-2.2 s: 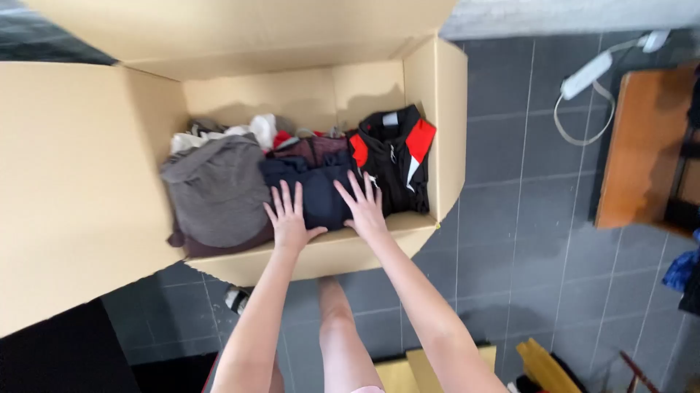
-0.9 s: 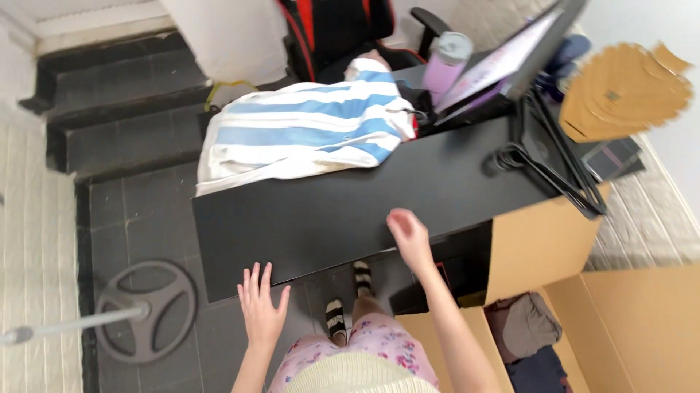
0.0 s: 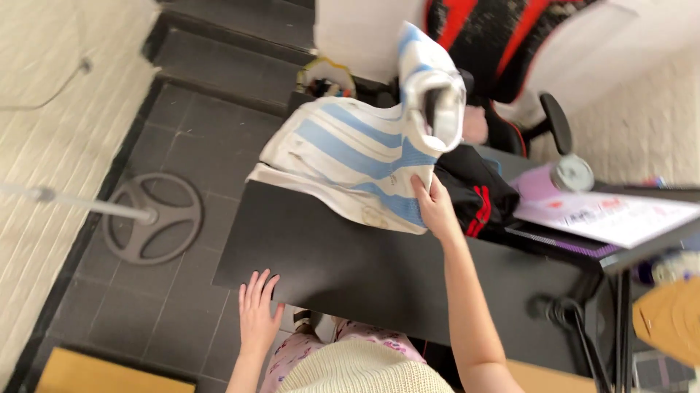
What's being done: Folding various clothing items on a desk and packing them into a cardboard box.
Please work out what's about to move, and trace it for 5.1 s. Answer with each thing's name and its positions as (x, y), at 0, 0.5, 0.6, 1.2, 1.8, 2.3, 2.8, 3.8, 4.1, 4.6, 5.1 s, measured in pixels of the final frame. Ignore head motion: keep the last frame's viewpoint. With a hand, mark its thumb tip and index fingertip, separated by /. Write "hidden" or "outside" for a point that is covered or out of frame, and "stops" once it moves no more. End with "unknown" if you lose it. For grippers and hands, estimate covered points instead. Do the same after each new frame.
white and light blue striped zip jacket: (366, 147) (172, 181) (114, 221) outside (248, 366) (376, 277) (375, 264) (372, 274) stops
black plastic hanger: (430, 109) (125, 202) (65, 261) outside (202, 329) (397, 199) (396, 187) (396, 187) (396, 187) (388, 205) (392, 232)
left hand: (278, 303)/(277, 278) (237, 317)/(220, 298) (191, 336)/(166, 324) outside outside (335, 224)/(306, 228) (363, 195)/(365, 188) (412, 212)/(401, 210) (413, 212)/(398, 209) (373, 227)/(363, 201) (347, 221)/(351, 214)
right hand: (415, 177)/(409, 172) (240, 181)/(220, 175) (188, 214)/(165, 216) outside outside/(330, 391) (492, 324)/(491, 321) (443, 260)/(450, 253) (387, 239)/(384, 246) (383, 292)/(383, 304) (393, 183)/(404, 159) (432, 211)/(433, 210)

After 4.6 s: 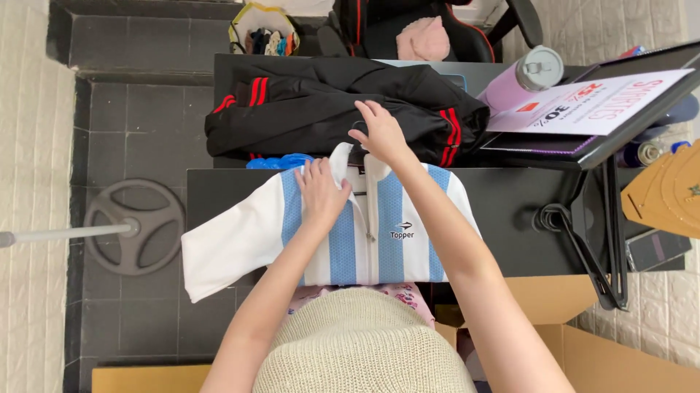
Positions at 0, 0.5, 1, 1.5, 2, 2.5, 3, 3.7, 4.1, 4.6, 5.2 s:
white and light blue striped zip jacket: (350, 231) (351, 231) (360, 241) (359, 234) (356, 231) (354, 239) (353, 236) (365, 238) (387, 233) (383, 234) (371, 243)
black plastic hanger: (357, 156) (363, 185) (382, 196) (380, 192) (382, 178) (493, 92) (405, 192) (430, 220) (594, 261) (602, 229) (614, 230)
left hand: (343, 184)/(326, 160) (312, 186)/(315, 177) (321, 182)/(325, 178) (315, 173)/(323, 170) (313, 146)/(319, 148) (345, 172)/(342, 167) (351, 170)/(353, 158) (348, 170)/(353, 161) (348, 165)/(351, 161) (349, 167)/(353, 161) (343, 168)/(337, 160)
right hand: (352, 131)/(357, 102) (395, 153)/(397, 152) (449, 180)/(447, 178) (440, 166)/(439, 167) (451, 164)/(449, 162) (562, 113)/(550, 117) (384, 233)/(383, 230) (436, 258)/(466, 226) (586, 298)/(632, 295) (583, 245)/(627, 238) (437, 231)/(442, 220)

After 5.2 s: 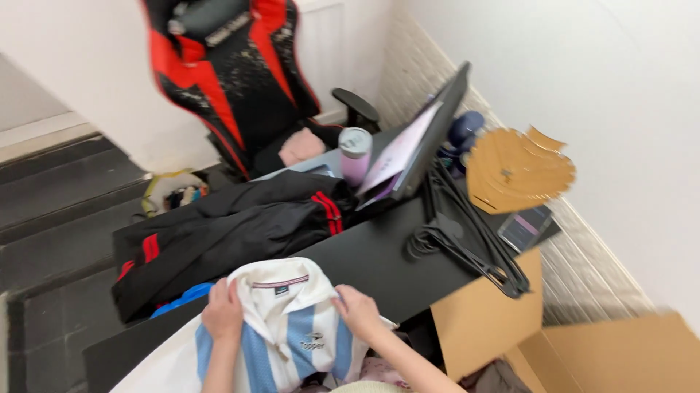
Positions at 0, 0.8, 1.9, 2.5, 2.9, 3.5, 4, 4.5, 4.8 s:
white and light blue striped zip jacket: (279, 338) (257, 335) (265, 324) (256, 328) (259, 325) (260, 348) (347, 270) (286, 261) (292, 295)
left hand: (231, 281)/(223, 276) (261, 316)/(219, 297) (279, 334)/(272, 337) (268, 339)/(268, 341) (249, 329)/(239, 328) (199, 324)/(204, 312) unknown
right hand: (333, 298)/(336, 286) (263, 317)/(258, 305) (285, 327)/(271, 324) (263, 245)/(257, 234) (287, 285)/(289, 267) (349, 331)/(351, 320) (556, 352)/(567, 334) outside outside

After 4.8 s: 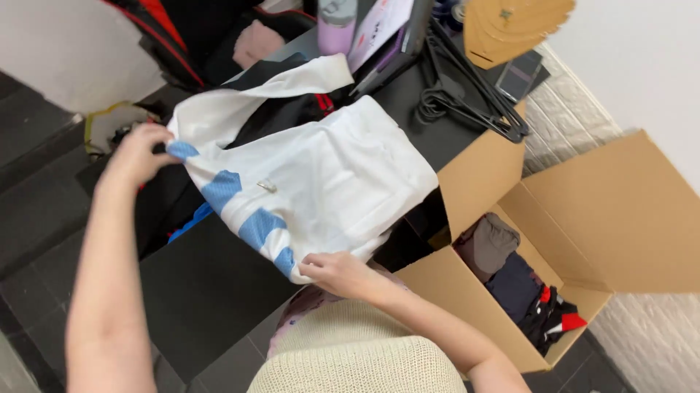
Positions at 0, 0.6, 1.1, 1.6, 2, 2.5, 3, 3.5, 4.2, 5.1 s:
white and light blue striped zip jacket: (312, 180) (309, 190) (278, 212) (282, 208) (281, 211) (286, 212) (295, 229) (287, 215) (277, 198) (274, 221)
left hand: (178, 160)/(176, 143) (280, 237)/(245, 211) (179, 322)/(162, 337) (209, 330)/(193, 341) (236, 345)/(239, 344) (302, 316)/(292, 320) (299, 355)/(302, 351) (234, 339)/(225, 333) (237, 294)/(205, 303) (261, 287)/(267, 270)
right hand: (315, 275)/(312, 274) (357, 170)/(365, 144) (375, 174)/(377, 148) (390, 176)/(385, 154) (424, 188)/(438, 177) (430, 192)/(431, 190) (450, 193)/(454, 183) (445, 159)/(438, 155) (396, 139)/(402, 116) (355, 298)/(339, 289)

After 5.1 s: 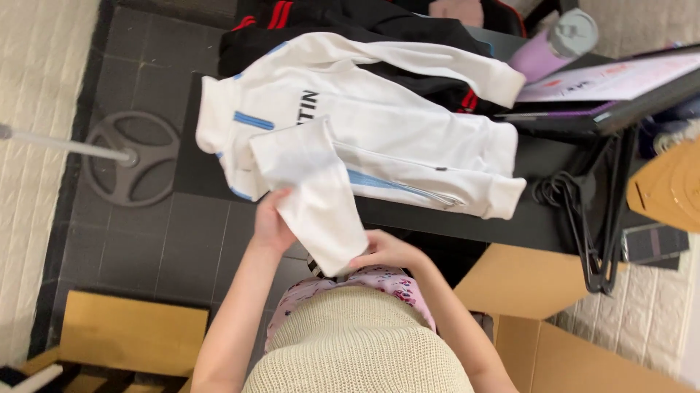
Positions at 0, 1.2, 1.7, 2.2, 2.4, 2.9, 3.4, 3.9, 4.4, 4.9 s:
white and light blue striped zip jacket: (350, 147) (364, 136) (365, 150) (360, 148) (362, 151) (363, 146) (353, 171) (355, 175) (348, 167) (369, 173)
left hand: (292, 183)/(307, 177) (307, 194)/(303, 157) (259, 194)/(275, 180) (284, 154)/(277, 135) (309, 91)/(300, 56) (277, 51)/(285, 46) (257, 152)/(264, 149) (310, 146)/(312, 133) (282, 140)/(290, 138) (299, 142)/(292, 153)
right hand: (348, 265)/(342, 246) (477, 220)/(473, 187) (488, 220)/(482, 204) (476, 198)/(481, 185) (464, 135)/(471, 117) (472, 123)/(469, 109) (471, 193)/(466, 191) (408, 156)/(402, 138) (411, 94)/(403, 80) (506, 203)/(500, 206)

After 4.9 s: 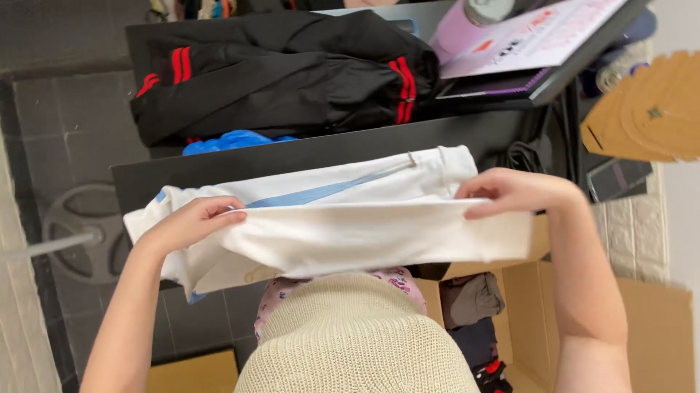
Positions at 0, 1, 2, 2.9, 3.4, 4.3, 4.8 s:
white and light blue striped zip jacket: (323, 224) (318, 214) (339, 198) (365, 174) (367, 173) (363, 184) (372, 178)
left hand: (242, 214)/(240, 226) (245, 212)/(247, 188) (376, 163)/(384, 158) (324, 234)/(332, 202) (309, 147)/(314, 155) (349, 154)/(337, 145) (361, 158)/(341, 126)
right hand: (464, 213)/(460, 214) (447, 183)/(481, 170) (393, 200)/(397, 175) (435, 160)/(454, 141) (337, 227)/(343, 188) (379, 221)/(383, 218) (396, 213)/(421, 211)

